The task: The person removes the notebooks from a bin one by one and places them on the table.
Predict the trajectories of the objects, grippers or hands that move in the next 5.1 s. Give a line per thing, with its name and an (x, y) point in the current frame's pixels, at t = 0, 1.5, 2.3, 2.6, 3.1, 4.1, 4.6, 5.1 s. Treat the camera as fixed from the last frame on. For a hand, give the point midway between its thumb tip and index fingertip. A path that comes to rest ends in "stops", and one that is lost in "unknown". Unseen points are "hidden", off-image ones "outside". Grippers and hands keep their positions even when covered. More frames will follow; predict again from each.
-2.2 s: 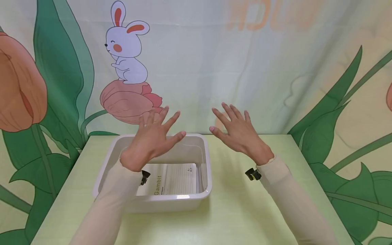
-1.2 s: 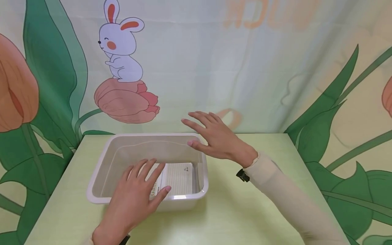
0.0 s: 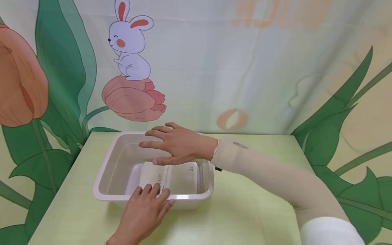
cream Gambit notebook: (169, 178) (169, 178) (169, 181) (169, 180) (168, 179) (160, 164) (161, 142) (197, 110)
right hand: (148, 150) (146, 176) (147, 176) (146, 177) (145, 176) (141, 145) (149, 119) (192, 87)

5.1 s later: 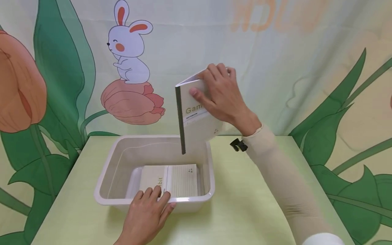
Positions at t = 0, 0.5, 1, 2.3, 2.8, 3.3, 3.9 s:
cream Gambit notebook: (200, 114) (253, 120) (256, 151) (231, 155) stops
right hand: (192, 90) (246, 95) (239, 126) (217, 134) (219, 132) (219, 125) (202, 121)

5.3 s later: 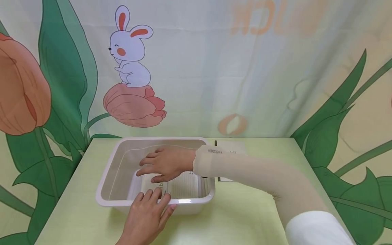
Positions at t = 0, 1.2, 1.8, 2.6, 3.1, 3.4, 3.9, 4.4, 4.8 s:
cream Gambit notebook: (170, 184) (170, 184) (170, 186) (170, 185) (171, 184) (169, 182) (165, 176) (162, 158) (176, 132)
right hand: (147, 172) (148, 182) (149, 181) (148, 181) (149, 178) (148, 178) (145, 160) (147, 134) (165, 107)

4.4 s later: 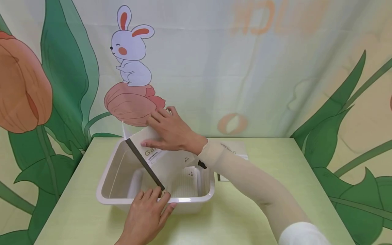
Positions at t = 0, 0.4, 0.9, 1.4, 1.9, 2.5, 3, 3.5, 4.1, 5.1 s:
cream Gambit notebook: (163, 157) (177, 129) (223, 115) (276, 131) (295, 156) (275, 156) (265, 157) stops
right hand: (148, 133) (166, 106) (219, 93) (264, 110) (278, 133) (256, 134) (247, 134) (248, 132) (250, 122) (204, 124)

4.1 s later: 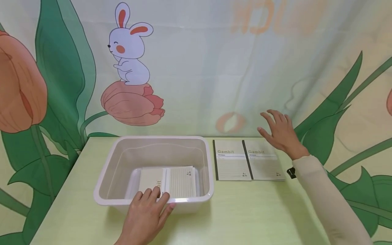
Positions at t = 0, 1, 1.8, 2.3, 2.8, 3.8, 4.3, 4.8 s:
right hand: (249, 122) (203, 124) (155, 149) (143, 162) (142, 177) (148, 181) stops

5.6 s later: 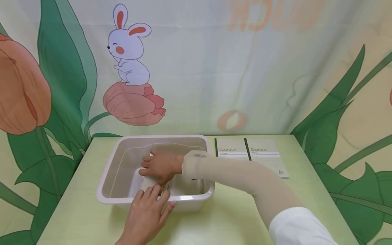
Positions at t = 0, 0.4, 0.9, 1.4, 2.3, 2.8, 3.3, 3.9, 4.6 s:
cream Gambit notebook: (170, 179) (166, 174) (160, 162) (163, 142) (234, 114) (270, 150) (274, 194) (246, 199) (243, 202)
right hand: (149, 174) (145, 165) (145, 145) (149, 121) (231, 95) (264, 129) (255, 163) (230, 169) (224, 173)

